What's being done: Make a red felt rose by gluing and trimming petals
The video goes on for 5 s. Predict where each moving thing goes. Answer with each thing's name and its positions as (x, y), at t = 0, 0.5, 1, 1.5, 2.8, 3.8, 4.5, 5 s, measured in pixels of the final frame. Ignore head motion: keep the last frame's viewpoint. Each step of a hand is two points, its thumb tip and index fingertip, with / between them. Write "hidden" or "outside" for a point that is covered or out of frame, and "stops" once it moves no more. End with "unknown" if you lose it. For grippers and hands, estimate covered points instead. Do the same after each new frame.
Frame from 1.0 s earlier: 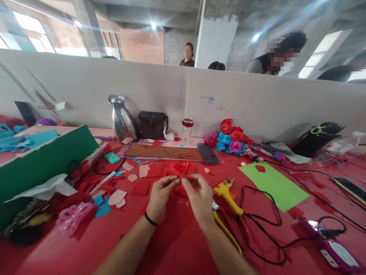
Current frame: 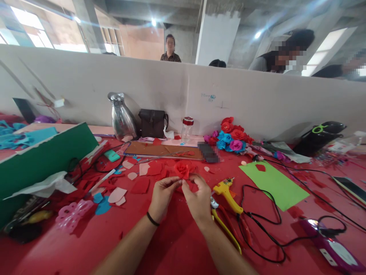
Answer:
red felt rose: (183, 170) (183, 169) (182, 171) (182, 172) (183, 175) (180, 179) (180, 166) (181, 167)
left hand: (183, 182)/(183, 180) (182, 182)/(182, 181) (182, 183)/(182, 180) (182, 182)/(181, 180) (181, 186)/(185, 185) (186, 191)/(183, 187) (180, 180)/(179, 177) (180, 182)/(180, 177)
right hand: (186, 182)/(184, 180) (190, 185)/(187, 181) (186, 183)/(185, 181) (189, 184)/(185, 178) (177, 183)/(177, 178) (185, 179)/(185, 177) (183, 179)/(185, 177) (183, 182)/(183, 178)

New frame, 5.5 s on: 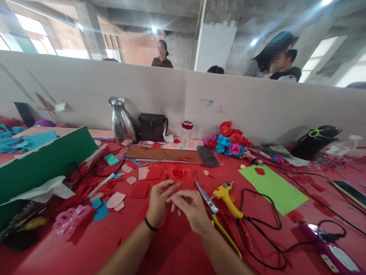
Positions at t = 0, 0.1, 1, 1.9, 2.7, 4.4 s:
large scissors with yellow and red handles: (217, 213) (217, 213) (217, 213) (217, 213) hidden (209, 224)
right hand: (174, 194)/(170, 201) (181, 187)/(179, 200) (180, 184)/(177, 187) (180, 185)/(180, 185) (203, 174)/(194, 185) (215, 250)/(204, 223)

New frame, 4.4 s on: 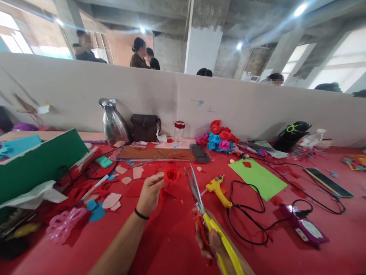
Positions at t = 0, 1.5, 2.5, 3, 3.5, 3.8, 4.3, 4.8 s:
red felt rose: (172, 176) (176, 179) (166, 167) (169, 170) stops
large scissors with yellow and red handles: (202, 212) (201, 211) (204, 209) (188, 206) stops
right hand: (208, 233)/(198, 213) (204, 221)/(194, 212) (207, 219)/(198, 229) (191, 217)/(175, 207) (185, 211)/(178, 198) (186, 209)/(176, 204) (187, 209)/(179, 200) (188, 212)/(178, 211)

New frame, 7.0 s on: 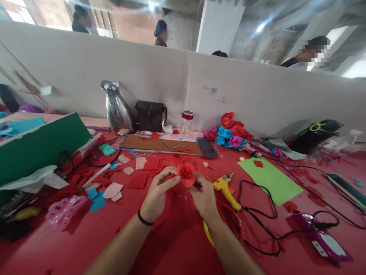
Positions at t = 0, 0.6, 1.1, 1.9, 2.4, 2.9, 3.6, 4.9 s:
red felt rose: (186, 173) (186, 175) (188, 175) (182, 173) (181, 176) stops
left hand: (181, 178)/(178, 176) (178, 180)/(175, 182) (178, 177)/(176, 186) (185, 182)/(183, 178) (185, 182)/(182, 177) (180, 182)/(180, 176) (183, 181)/(179, 176) (184, 181)/(182, 175)
right hand: (185, 181)/(182, 178) (184, 182)/(182, 179) (183, 184)/(182, 179) (183, 181)/(185, 182) (188, 181)/(188, 183) (186, 180)/(188, 191) (183, 185)/(181, 192) (191, 185)/(190, 184)

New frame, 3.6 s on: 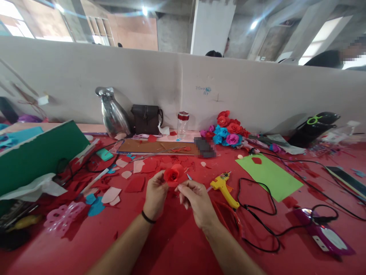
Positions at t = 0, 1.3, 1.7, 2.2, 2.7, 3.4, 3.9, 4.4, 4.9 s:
red felt rose: (174, 176) (175, 177) (184, 181) (188, 186) (187, 184) (189, 190) (185, 183) (175, 171) (175, 177)
left hand: (179, 182)/(175, 177) (180, 182)/(178, 176) (185, 186)/(187, 186) (189, 191)/(190, 192) (186, 188)/(188, 186) (187, 192)/(189, 195) (184, 186)/(184, 184) (177, 178)/(174, 173) (179, 182)/(176, 171)
right hand: (179, 186)/(177, 193) (187, 186)/(186, 185) (199, 172)/(196, 175) (193, 177)/(192, 183) (193, 179)/(193, 182) (194, 181)/(192, 181) (202, 170)/(198, 169) (180, 185)/(178, 182) (179, 186)/(175, 183)

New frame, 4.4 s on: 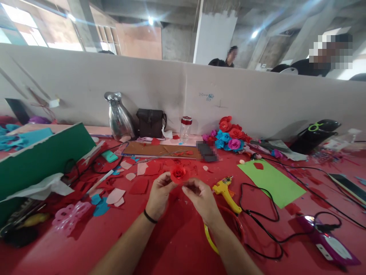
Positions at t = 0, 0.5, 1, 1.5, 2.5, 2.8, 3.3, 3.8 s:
red felt rose: (178, 173) (179, 180) (178, 171) (175, 175) (155, 162) (155, 159) (173, 170) (131, 155)
left hand: (181, 181)/(178, 176) (183, 184)/(180, 174) (183, 183)/(180, 183) (181, 183)/(178, 184) (161, 167)/(159, 165) (163, 167)/(162, 167) (181, 183)/(177, 183) (147, 161)/(145, 163)
right hand: (183, 187)/(182, 185) (183, 189)/(178, 186) (181, 188)/(176, 187) (182, 189)/(181, 186) (179, 191)/(178, 197) (185, 185)/(184, 197) (181, 186)/(179, 180) (185, 185)/(185, 193)

